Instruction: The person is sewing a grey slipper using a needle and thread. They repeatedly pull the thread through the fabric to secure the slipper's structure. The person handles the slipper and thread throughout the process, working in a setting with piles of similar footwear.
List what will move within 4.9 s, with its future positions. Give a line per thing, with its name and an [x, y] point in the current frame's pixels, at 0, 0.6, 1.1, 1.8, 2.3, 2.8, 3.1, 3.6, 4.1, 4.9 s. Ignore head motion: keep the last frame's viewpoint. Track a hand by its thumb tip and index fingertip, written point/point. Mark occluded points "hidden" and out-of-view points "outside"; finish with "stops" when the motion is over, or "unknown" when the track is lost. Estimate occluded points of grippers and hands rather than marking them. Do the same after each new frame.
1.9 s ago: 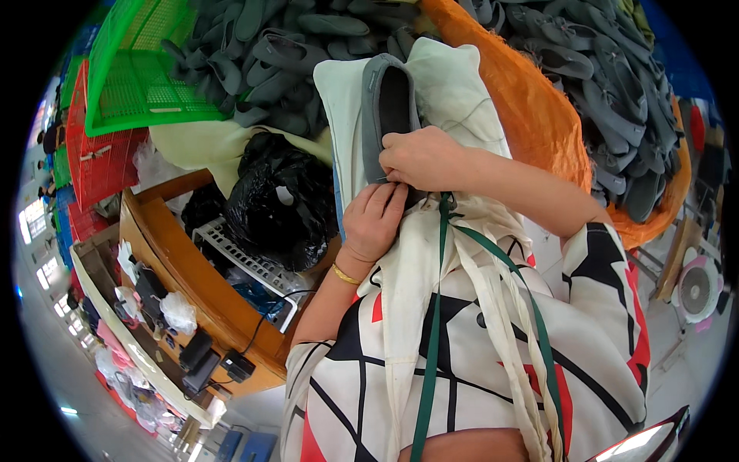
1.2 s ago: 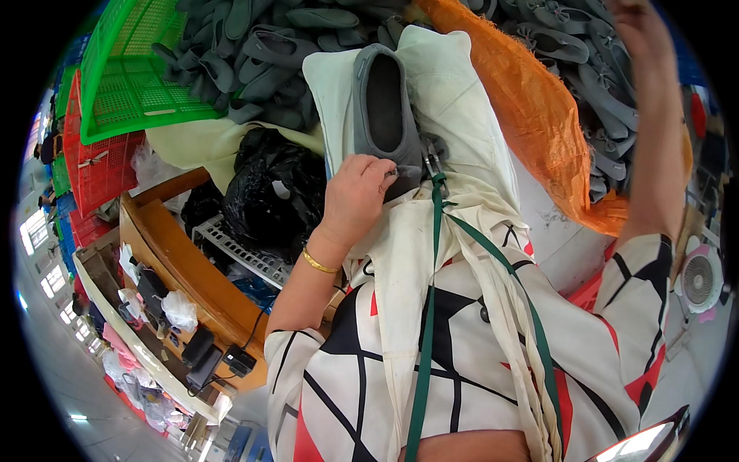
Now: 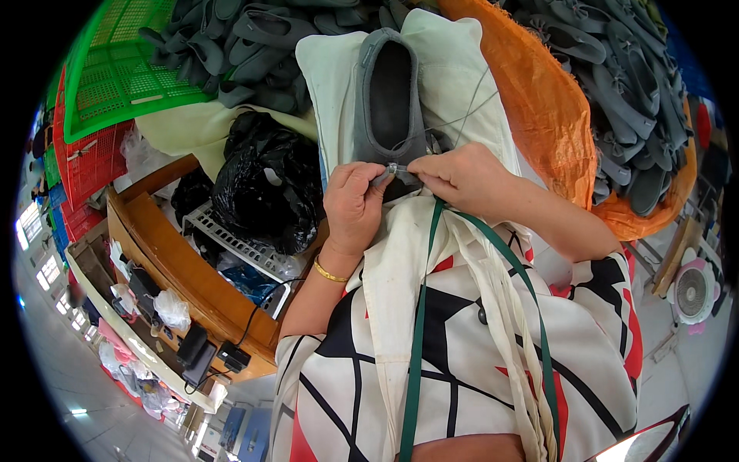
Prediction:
sewing needle with grey thread: [403, 169] [400, 167] [394, 163] [387, 164] [390, 160] hidden hidden hidden hidden [391, 142]
left hand: [385, 177]/[380, 169] [385, 178]/[380, 172] [387, 176]/[381, 168] [385, 182]/[384, 169] [385, 188]/[389, 168] [385, 187]/[393, 171] [391, 187]/[397, 178] [393, 184]/[391, 172] stops
right hand: [428, 177]/[419, 170] [418, 174]/[420, 172] [406, 170]/[410, 172] [398, 165]/[411, 153] [403, 155]/[409, 150] [395, 161]/[402, 154] [369, 176]/[373, 167] outside outside [403, 126]/[406, 121]

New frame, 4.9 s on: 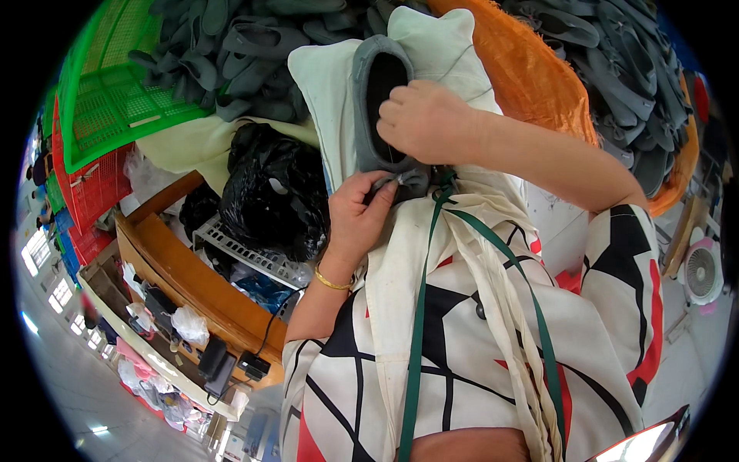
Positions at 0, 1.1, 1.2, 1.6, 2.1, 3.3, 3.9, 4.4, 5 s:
grey slipper: [379, 118] [350, 148] [370, 149] [376, 135] [375, 138] [378, 138] [385, 137] [375, 141] [373, 139]
sewing needle with grey thread: [389, 148] [529, 72] [541, 67] [388, 70] [354, 114] [393, 91] [368, 103] [349, 113] [353, 115]
left hand: [393, 186]/[389, 177] [290, 107]/[298, 87] [320, 92]/[325, 76] [342, 117]/[328, 119] [352, 126]/[340, 121] [328, 112]/[327, 120] [357, 106]/[333, 114] [332, 113]/[333, 122] [332, 112]/[335, 121]
right hand: [401, 131]/[403, 126] [557, 83]/[559, 80] [547, 84]/[548, 81] [404, 78]/[401, 68] [368, 120]/[360, 106] [421, 63]/[425, 90] [500, 81]/[498, 73] [377, 122]/[371, 118] [380, 122]/[371, 120]

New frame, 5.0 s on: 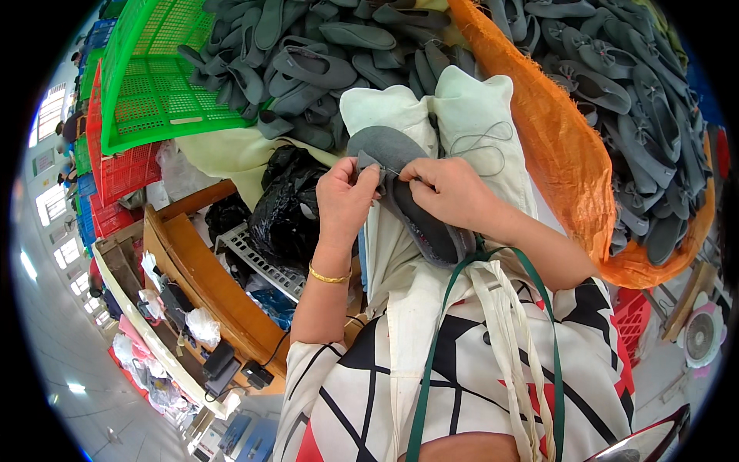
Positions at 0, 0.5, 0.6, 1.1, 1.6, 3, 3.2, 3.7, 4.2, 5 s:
sewing needle with grey thread: [394, 172] [393, 171] [393, 171] [393, 172] [395, 169] [375, 152] [369, 137] [630, 91] [435, 130] [407, 107]
left hand: [375, 165]/[376, 173] [374, 165]/[377, 170] [374, 165]/[376, 169] [373, 165]/[377, 168] [374, 164]/[378, 167] [375, 164]/[379, 169] [381, 163]/[383, 171] [382, 161]/[382, 171] [384, 168]/[374, 154] [395, 175]/[375, 153]
right hand: [418, 184]/[410, 179] [416, 182]/[408, 174] [417, 182]/[409, 175] [416, 180]/[407, 173] [413, 176]/[408, 170] [388, 152]/[392, 149] [375, 129]/[379, 128] [651, 97]/[652, 104] [461, 148]/[451, 136] [402, 105]/[406, 125]

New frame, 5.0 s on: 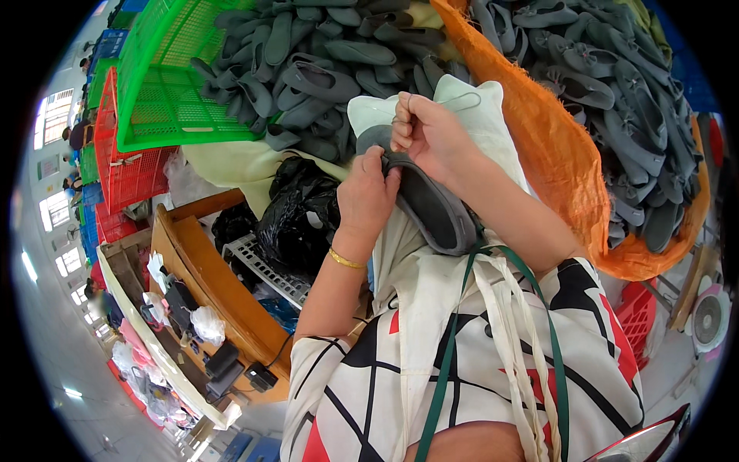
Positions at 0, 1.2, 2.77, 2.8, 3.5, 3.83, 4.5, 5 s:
grey slipper: [423, 194] [441, 225] [440, 222] [440, 222] [444, 220] [447, 222] [454, 221] [442, 231]
sewing needle with grey thread: [408, 103] hidden [453, 199] [453, 199] [575, 184] [655, 222] [655, 199] [640, 196]
left hand: [398, 171]/[380, 150] [463, 203]/[456, 210] [445, 195]/[443, 196] [446, 195]/[444, 195] [436, 203]/[436, 206] [433, 202]/[432, 206] [455, 199]/[441, 198] [456, 191]/[451, 174]
right hand: [403, 102]/[407, 118] [523, 212]/[530, 209] [478, 202]/[472, 196] [474, 202]/[468, 196] [586, 172]/[586, 172] [653, 216]/[649, 214] [650, 205]/[651, 203] [639, 204]/[639, 196]

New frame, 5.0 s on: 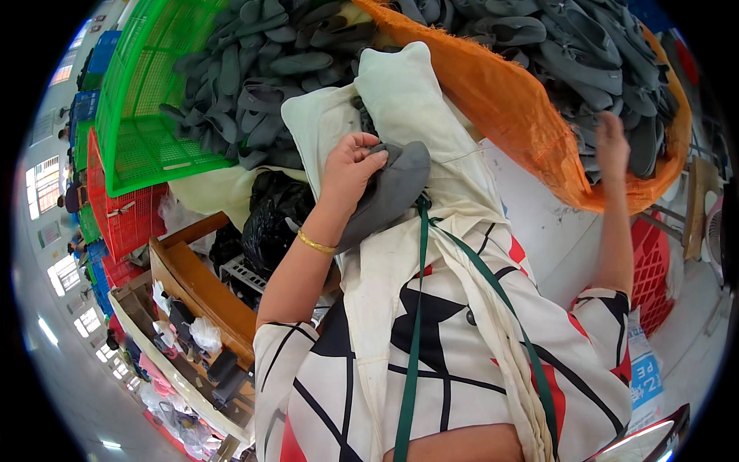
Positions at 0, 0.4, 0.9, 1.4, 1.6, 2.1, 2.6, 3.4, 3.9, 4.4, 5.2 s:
grey slipper: [381, 196] [392, 195] [401, 193] [396, 195] [395, 194] [398, 185] [404, 185] [401, 190] [389, 194] [391, 187] [385, 200]
sewing needle with grey thread: [603, 117] [445, 174] [432, 164] [449, 151] [456, 146] [473, 133] [667, 139] hidden hidden hidden hidden
metal thread snips: hidden hidden hidden hidden hidden hidden hidden [424, 201] [424, 201] [428, 197] [409, 163]
left hand: [383, 155]/[378, 141] [385, 157]/[376, 150] [392, 169]/[396, 180] [386, 182]/[384, 188] [386, 176]/[387, 180] [395, 186]/[393, 183] [393, 177]/[391, 173] [397, 164]/[393, 166] [392, 157]/[387, 157] [392, 152]/[388, 153] [395, 159]/[395, 161]
right hand: [604, 125]/[602, 118] [454, 183]/[455, 176] [438, 182]/[437, 175] [419, 173]/[418, 169] [419, 173]/[416, 169] [483, 116]/[479, 113] [661, 135]/[658, 135] unknown

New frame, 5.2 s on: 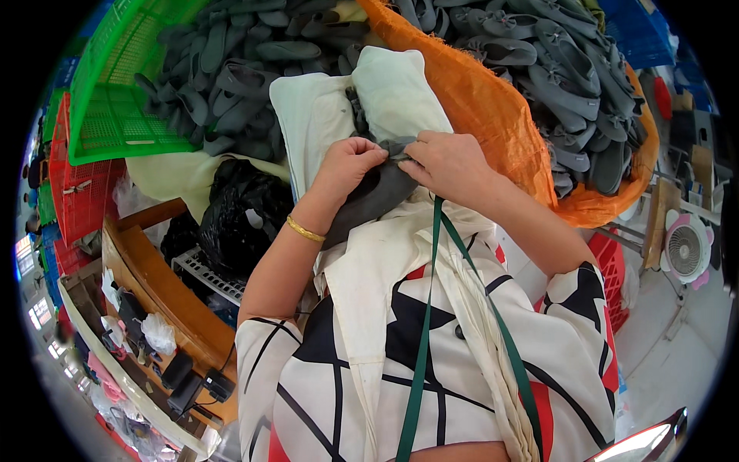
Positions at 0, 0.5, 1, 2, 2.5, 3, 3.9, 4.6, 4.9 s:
grey slipper: [372, 193] [371, 193] [393, 182] [359, 168] [436, 54] hidden hidden hidden hidden
metal thread snips: [400, 157] [396, 158] [415, 201] stops
grey fabric bow: hidden hidden hidden hidden hidden [363, 144] [361, 128] [361, 162] [359, 163]
left hand: [386, 151]/[385, 154] [388, 152]/[386, 155] [393, 187]/[390, 189] [382, 184]/[380, 174] [348, 138]/[352, 128] [347, 139]/[349, 136] [338, 131]/[339, 128] [346, 164]/[353, 165] [357, 172]/[353, 160]
right hand: [407, 165]/[420, 161] [404, 172]/[417, 168] [445, 179]/[441, 170] [402, 153]/[412, 156] [505, 68]/[499, 72] [526, 77]/[515, 81] [397, 129]/[394, 128] [374, 161]/[367, 141] [372, 166]/[368, 159]

